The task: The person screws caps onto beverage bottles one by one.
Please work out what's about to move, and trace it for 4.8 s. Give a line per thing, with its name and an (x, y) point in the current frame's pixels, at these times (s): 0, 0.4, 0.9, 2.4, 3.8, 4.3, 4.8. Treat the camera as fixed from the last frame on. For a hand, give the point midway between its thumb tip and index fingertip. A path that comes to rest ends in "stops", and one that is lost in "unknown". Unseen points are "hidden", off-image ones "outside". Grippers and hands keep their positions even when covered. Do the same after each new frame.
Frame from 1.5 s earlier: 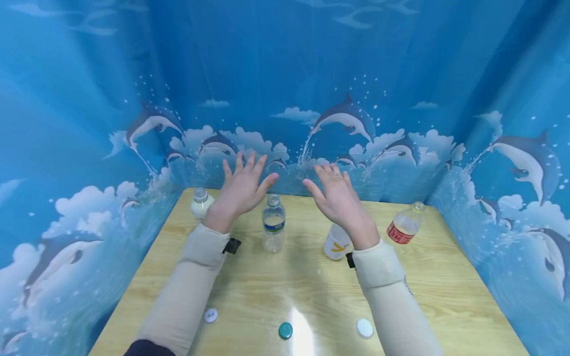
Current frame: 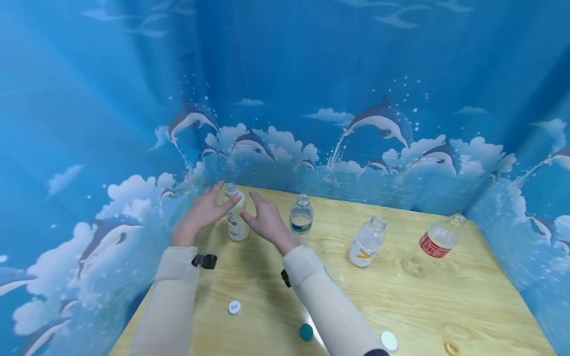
cream-white drink bottle: (236, 214) (233, 212) (239, 211) (269, 248) (260, 247) (255, 247) (252, 248)
left hand: (230, 187) (232, 192) (234, 195) (256, 227) (261, 230) stops
right hand: (244, 201) (239, 201) (236, 202) (259, 237) (267, 245) (250, 279) (235, 297)

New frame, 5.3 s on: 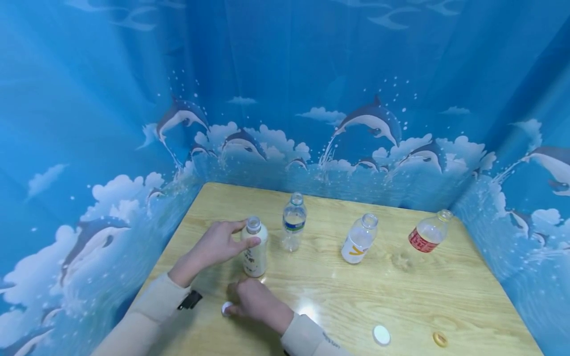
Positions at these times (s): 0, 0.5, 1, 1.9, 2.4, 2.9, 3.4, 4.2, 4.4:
small white bottle cap with printed logo: (227, 309) (227, 310) (239, 298) (280, 245) (280, 227) (272, 213) (257, 216) stops
right hand: (229, 308) (226, 313) (239, 303) (277, 252) (276, 235) (269, 220) (253, 222) stops

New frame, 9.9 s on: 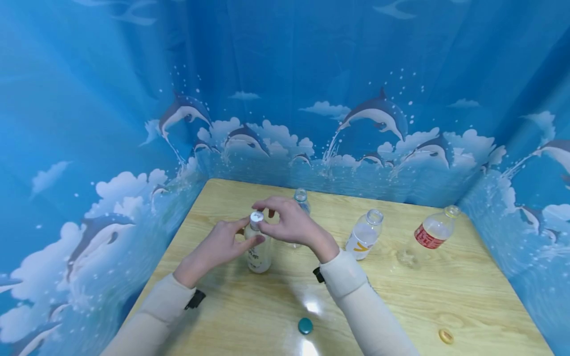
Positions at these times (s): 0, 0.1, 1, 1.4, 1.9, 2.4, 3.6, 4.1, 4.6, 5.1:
cream-white drink bottle: (258, 246) (258, 246) (259, 245) (259, 245) (258, 245) (258, 245) (259, 244) (259, 243) (256, 238) (252, 230)
small white bottle cap with printed logo: (256, 217) (257, 217) (257, 216) (257, 217) (256, 215) (256, 215) (257, 214) (257, 215) (255, 211) (251, 202)
left hand: (261, 228) (262, 229) (263, 227) (263, 228) (263, 228) (262, 227) (261, 225) (261, 225) (258, 220) (253, 211)
right hand: (254, 217) (254, 218) (254, 220) (253, 217) (253, 218) (251, 220) (254, 216) (253, 218) (253, 212) (249, 203)

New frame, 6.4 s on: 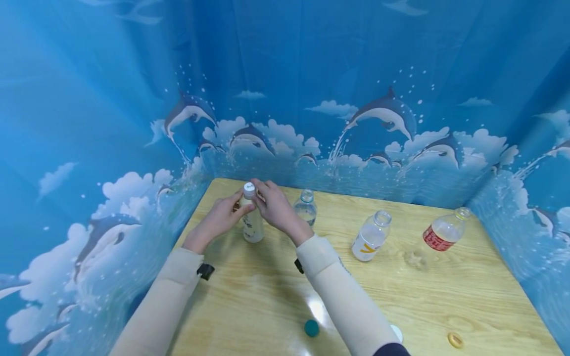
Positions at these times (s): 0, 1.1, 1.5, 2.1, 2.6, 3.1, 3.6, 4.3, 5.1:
clear water bottle with blue label: (305, 211) (305, 211) (305, 211) (305, 211) (305, 211) (305, 211) (305, 211) (312, 214) (310, 240)
left hand: (251, 194) (233, 224) (245, 230) (264, 230) (278, 229) (285, 228) (293, 222) (298, 221) (295, 242)
right hand: (249, 189) (262, 204) (265, 207) (280, 215) (298, 213) (311, 210) (313, 203) (307, 204) (305, 228)

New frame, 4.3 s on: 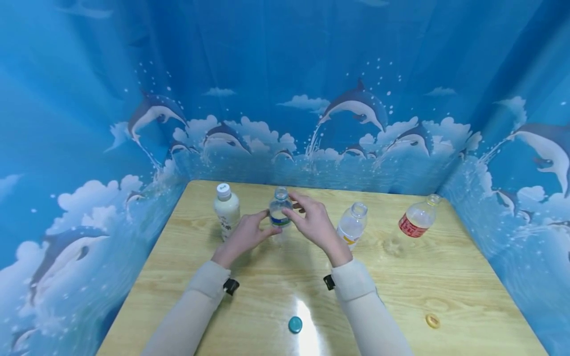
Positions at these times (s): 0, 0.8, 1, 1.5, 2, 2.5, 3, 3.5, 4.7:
clear water bottle with blue label: (280, 214) (275, 240) (275, 247) (277, 266) (279, 271) stops
left hand: (277, 219) (274, 241) (276, 249) (276, 266) stops
right hand: (284, 201) (283, 226) (284, 234) (283, 252) (284, 255) (283, 258) (288, 261) (292, 275) (288, 306)

